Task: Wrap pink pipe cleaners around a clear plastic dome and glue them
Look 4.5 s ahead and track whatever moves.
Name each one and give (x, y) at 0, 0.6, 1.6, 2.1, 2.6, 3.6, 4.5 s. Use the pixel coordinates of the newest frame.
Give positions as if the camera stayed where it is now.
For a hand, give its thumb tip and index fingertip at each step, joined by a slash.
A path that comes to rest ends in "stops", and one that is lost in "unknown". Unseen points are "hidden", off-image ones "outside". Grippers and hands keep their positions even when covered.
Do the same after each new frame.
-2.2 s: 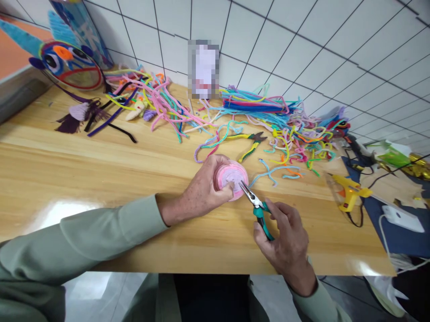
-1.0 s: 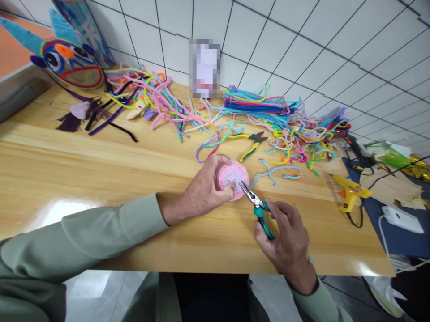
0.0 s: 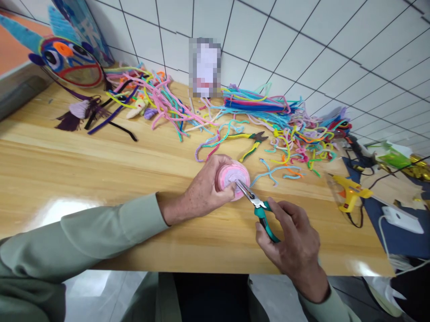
teal-handled needle-nose pliers: (261, 208) (262, 208) (262, 208) (264, 206) (264, 207) (311, 199) (317, 198)
right hand: (263, 217)/(268, 201) (264, 217)/(269, 201) (266, 219)/(267, 201) (266, 217)/(268, 198) (265, 216)/(269, 196) (308, 200)/(318, 196) (224, 199)/(240, 164)

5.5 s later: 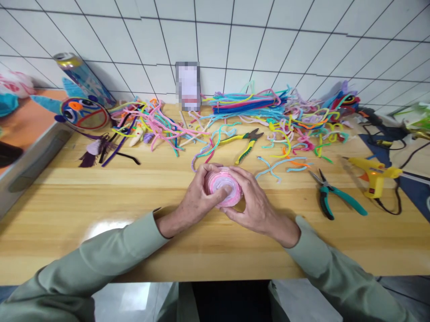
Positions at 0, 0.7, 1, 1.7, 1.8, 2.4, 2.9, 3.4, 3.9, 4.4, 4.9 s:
clear plastic ball wrapped in pink pipe cleaners: (224, 188) (224, 188) (224, 189) (225, 188) (224, 189) (222, 189) (223, 193) (221, 190) (218, 199) (221, 195) (222, 192)
left hand: (231, 186)/(220, 174) (221, 178)/(219, 175) (226, 181)/(219, 176) (227, 200)/(231, 184) (227, 200)/(229, 184) (221, 187)/(222, 183) (218, 191)/(224, 175) (217, 191)/(218, 172) (220, 189)/(222, 178) (218, 186)/(223, 176) (209, 182)/(216, 169)
right hand: (222, 205)/(227, 169) (223, 204)/(226, 169) (222, 204)/(226, 171) (222, 202)/(229, 168) (221, 202)/(229, 168) (217, 202)/(228, 168) (219, 212)/(233, 174) (220, 210)/(228, 181) (224, 203)/(224, 175) (229, 188)/(223, 174) (236, 186)/(232, 169)

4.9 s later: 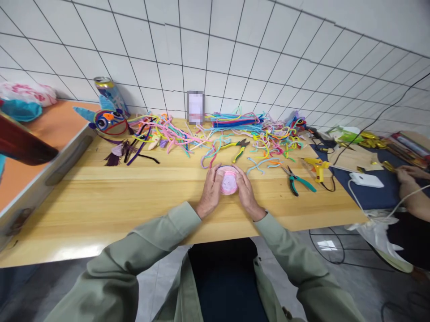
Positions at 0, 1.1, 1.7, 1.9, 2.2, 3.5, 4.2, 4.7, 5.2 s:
clear plastic ball wrapped in pink pipe cleaners: (228, 180) (235, 194) (252, 189) (255, 189) (256, 179) (231, 170) (236, 171) (233, 175) (232, 177)
left hand: (220, 171)/(222, 165) (233, 187)/(224, 177) (265, 204)/(240, 175) (265, 210)/(248, 177) (266, 201)/(236, 167) (239, 184)/(224, 157) (239, 192)/(225, 158) (239, 191)/(229, 160) (239, 191)/(230, 162)
right hand: (238, 173)/(232, 165) (245, 192)/(234, 178) (269, 191)/(251, 174) (271, 186)/(252, 174) (269, 187)/(257, 165) (243, 173)/(235, 156) (249, 163)/(234, 164) (250, 162)/(232, 164) (242, 166)/(232, 165)

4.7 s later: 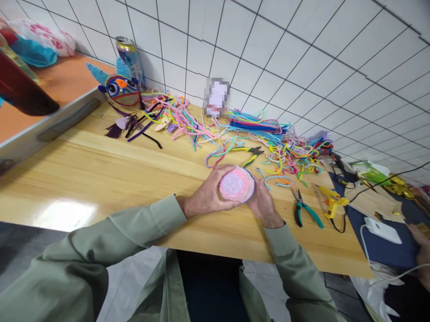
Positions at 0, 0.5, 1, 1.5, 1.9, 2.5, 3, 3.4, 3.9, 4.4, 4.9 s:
left hand: (238, 204)/(237, 167) (239, 204)/(238, 169) (242, 202)/(235, 167) (240, 207)/(234, 166) (240, 208)/(239, 168) (240, 211)/(239, 170) (240, 208)/(240, 171) (240, 208)/(240, 172) (240, 216)/(236, 169) (233, 188)/(234, 169) (234, 196)/(235, 170)
right hand: (261, 176)/(239, 171) (250, 177)/(239, 172) (256, 174)/(236, 172) (249, 180)/(238, 172) (248, 188)/(243, 169) (242, 196)/(242, 169) (242, 197)/(241, 169) (242, 196)/(240, 169) (240, 197)/(243, 169) (250, 196)/(251, 168) (241, 198)/(247, 170)

